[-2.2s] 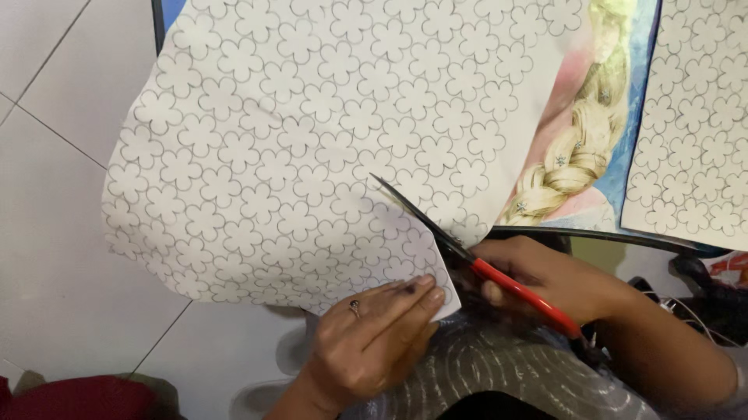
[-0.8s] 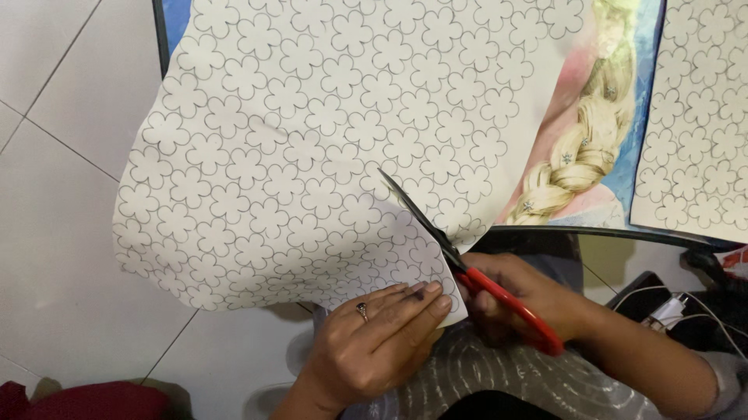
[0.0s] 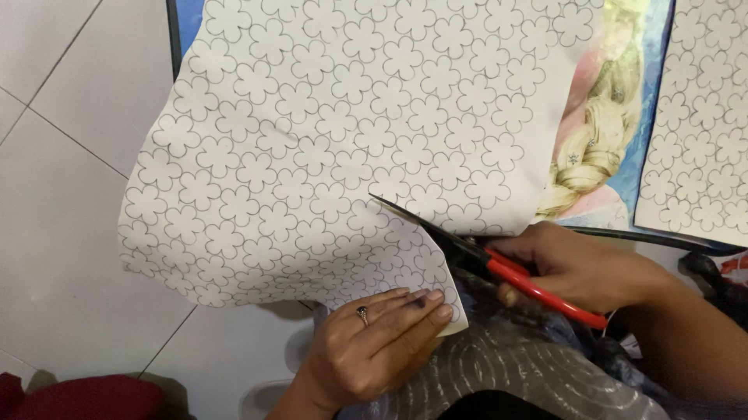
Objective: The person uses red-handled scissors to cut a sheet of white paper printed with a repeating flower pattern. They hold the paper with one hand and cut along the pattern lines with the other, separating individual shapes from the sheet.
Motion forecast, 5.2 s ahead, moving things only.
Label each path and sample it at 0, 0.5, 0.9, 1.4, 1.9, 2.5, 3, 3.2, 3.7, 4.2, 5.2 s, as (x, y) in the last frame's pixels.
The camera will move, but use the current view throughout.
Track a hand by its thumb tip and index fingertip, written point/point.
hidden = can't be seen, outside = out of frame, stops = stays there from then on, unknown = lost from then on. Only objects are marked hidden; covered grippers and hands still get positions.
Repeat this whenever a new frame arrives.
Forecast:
red-handled scissors: (482, 257) (496, 248) (499, 247) (491, 252) (494, 260) (461, 250) (460, 251) (457, 255) (445, 268) (461, 253) (479, 235)
large flower-patterned sheet: (356, 140) (363, 138) (364, 133) (364, 131) (370, 124) (371, 125) (372, 128) (372, 129) (367, 132) (370, 125) (380, 122)
left hand: (444, 333)/(446, 305) (433, 331)/(434, 309) (312, 279)/(283, 276) (413, 267)/(438, 240) (452, 299)/(411, 302) (452, 308)/(409, 314) (450, 313)/(408, 319) (450, 317)/(407, 320) (446, 319)/(402, 321) stops
right hand: (486, 300)/(494, 288) (512, 281)/(533, 283) (515, 284)/(552, 282) (498, 286)/(488, 283) (503, 303)/(489, 280) (473, 289)/(455, 267) (475, 293)/(473, 281) (465, 297)/(465, 285) (457, 307)/(449, 295) (471, 295)/(481, 280) (491, 276)/(521, 259)

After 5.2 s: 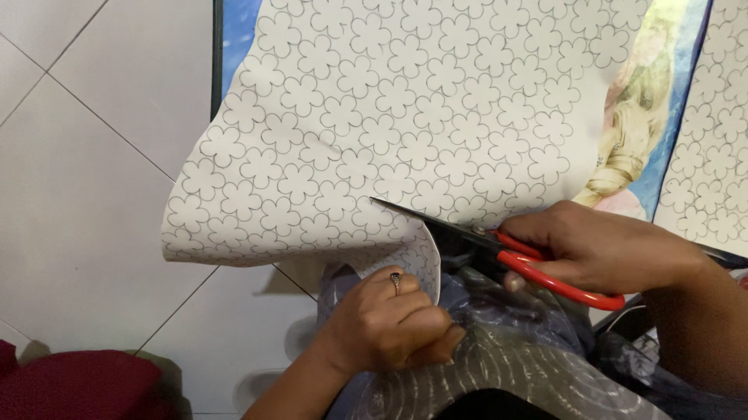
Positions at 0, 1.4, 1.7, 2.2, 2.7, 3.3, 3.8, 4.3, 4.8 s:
red-handled scissors: (493, 247) (441, 257) (437, 258) (449, 248) (468, 232) (477, 225) (470, 238) (436, 243) (427, 234)
large flower-patterned sheet: (403, 128) (404, 120) (401, 121) (404, 116) (415, 106) (428, 97) stops
left hand: (456, 331)/(419, 333) (365, 290)/(363, 313) (360, 292)/(358, 315) (362, 297)/(358, 318) (365, 296)/(358, 316) (323, 327)/(316, 334) (300, 280)/(248, 264) (390, 246)/(365, 211) (373, 229)/(358, 217)
right hand: (505, 290)/(535, 274) (455, 285)/(441, 294) (453, 288)/(441, 292) (452, 282)/(470, 279) (478, 271)/(516, 263) (489, 262)/(513, 262) (477, 272)/(502, 271) (437, 274)/(434, 263) (430, 265)/(429, 257)

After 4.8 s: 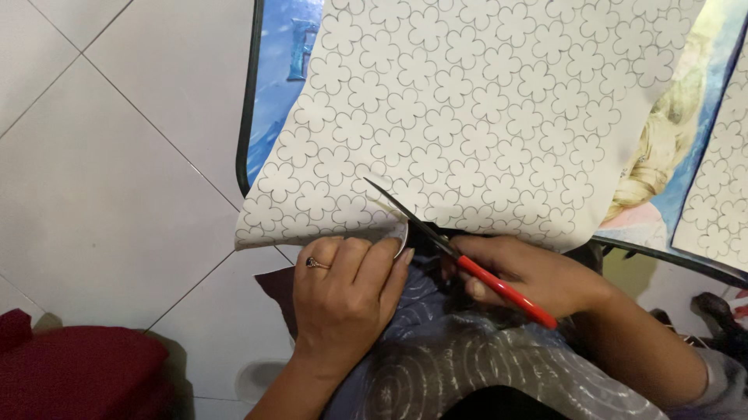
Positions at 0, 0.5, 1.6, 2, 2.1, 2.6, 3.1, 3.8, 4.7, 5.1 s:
red-handled scissors: (456, 257) (451, 260) (451, 265) (468, 254) (470, 254) (492, 237) (472, 247) (626, 39) (691, 79) (720, 97)
large flower-patterned sheet: (467, 123) (467, 124) (462, 127) (471, 119) (475, 117) (483, 100) (478, 93) (451, 67) (531, 17) (546, 45)
left hand: (406, 254)/(392, 242) (407, 254)/(393, 248) (401, 257)/(387, 253) (404, 255)/(390, 253) (405, 254)/(391, 255) (406, 251)/(392, 248) (385, 257)/(374, 250) (414, 219)/(397, 211) (435, 192)/(424, 169) (462, 219)/(429, 214)
right hand: (460, 290)/(456, 279) (454, 294)/(452, 282) (451, 299)/(465, 291) (473, 291)/(491, 279) (474, 288)/(494, 282) (499, 277)/(534, 266) (472, 287)/(493, 271) (591, 86)/(627, 72) outside (710, 135)/(710, 119)

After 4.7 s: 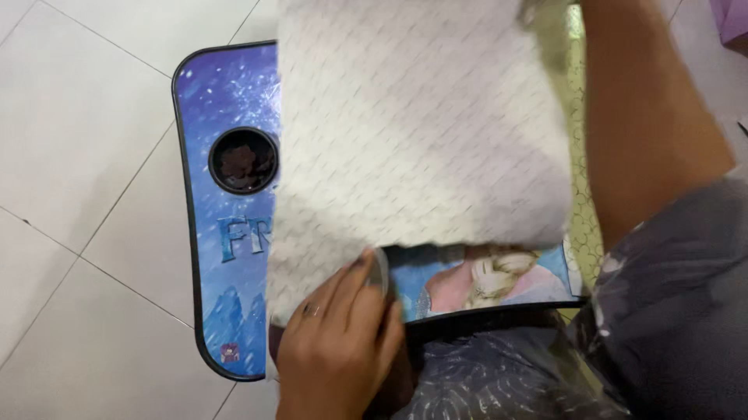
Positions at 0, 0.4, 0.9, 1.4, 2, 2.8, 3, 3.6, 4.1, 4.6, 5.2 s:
red-handled scissors: (570, 127) (601, 133) (518, 367) (509, 351) (543, 350) (501, 309) (491, 297) (458, 291) (453, 296) (453, 296) (458, 280)
large flower-patterned sheet: (421, 128) (439, 147) (445, 166) (422, 174) (421, 165) (409, 170) (410, 170) (411, 167) (411, 168) (414, 161) (416, 151)
left hand: (390, 299)/(372, 284) (431, 306)/(399, 312) (405, 315)/(376, 277) (357, 332)/(330, 304) (355, 307)/(335, 254) (371, 301)/(358, 277) (405, 318)/(392, 288) (391, 325)/(375, 308) (407, 329)/(388, 313) (413, 326)/(393, 316) (344, 286)/(296, 249)
right hand: (496, 28)/(509, 8) (609, 164)/(604, 150) (542, 415)/(495, 362) (536, 394)/(504, 375) (562, 389)/(535, 358) (522, 327)/(509, 346) (517, 303)/(495, 335) (469, 313)/(466, 325) (474, 326)/(457, 330) (473, 319)/(470, 329) (475, 306)/(482, 309)

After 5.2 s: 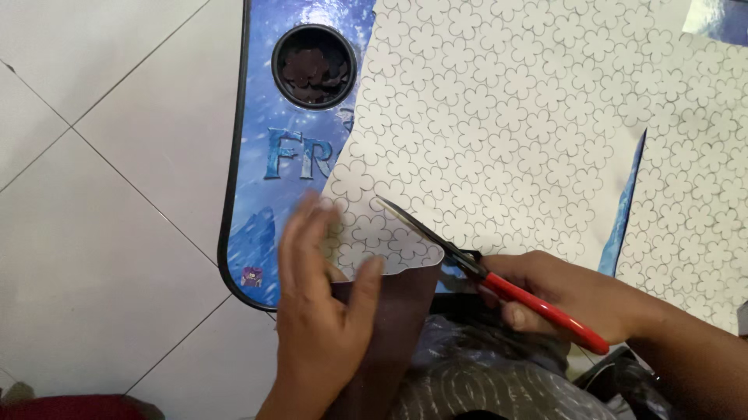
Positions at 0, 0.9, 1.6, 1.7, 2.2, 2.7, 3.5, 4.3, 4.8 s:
red-handled scissors: (484, 276) (490, 271) (511, 255) (511, 255) (488, 266) (484, 272) (490, 273) (499, 262) (478, 258)
large flower-patterned sheet: (497, 134) (500, 129) (506, 129) (506, 130) (502, 128) (502, 131) (507, 135) (512, 123) (519, 122)
left hand: (376, 259)/(331, 207) (383, 268)/(319, 193) (390, 254)/(305, 175) (384, 245)/(302, 178) (375, 232)/(365, 231) (385, 242)/(375, 242) (385, 239)/(377, 241) (379, 228)/(379, 237) (390, 233)/(380, 253)
right hand: (505, 311)/(494, 308) (513, 304)/(496, 306) (512, 293)/(546, 290) (514, 294)/(540, 284) (509, 292)/(491, 300) (506, 299)/(462, 293) (500, 314)/(508, 305) (498, 303)/(521, 292) (480, 291)/(467, 281)

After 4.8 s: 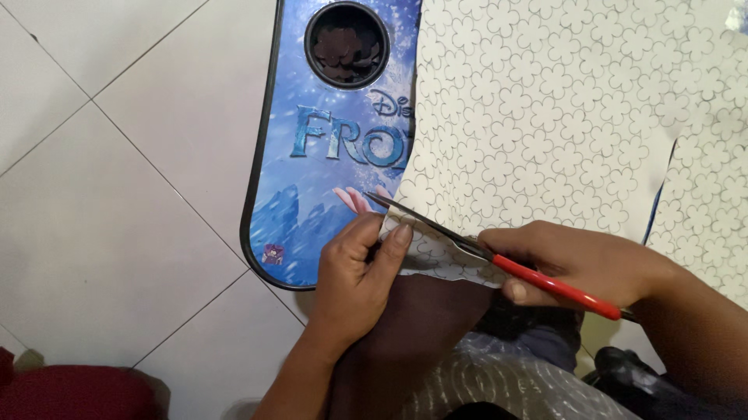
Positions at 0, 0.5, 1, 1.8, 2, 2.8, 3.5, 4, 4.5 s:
red-handled scissors: (491, 258) (488, 265) (479, 251) (494, 229) (491, 228) (443, 237) outside outside outside
large flower-patterned sheet: (540, 123) (537, 125) (539, 122) (544, 115) (545, 114) (515, 121) stops
smaller flower-patterned piece: hidden hidden hidden hidden hidden (415, 321) (633, 202) (621, 181) (642, 204)
left hand: (404, 230)/(393, 249) (404, 230)/(395, 246) (404, 231)/(392, 253) (396, 230)/(405, 235) (395, 230)/(405, 236) (401, 278)/(397, 261) (673, 388)/outside (438, 281)/(452, 240) (383, 248)/(405, 226)
right hand: (493, 290)/(478, 280) (488, 297)/(485, 296) (486, 285)/(471, 280) (517, 277)/(518, 253) (516, 275)/(516, 256) (436, 297)/(443, 252) outside (733, 104)/(737, 128) outside

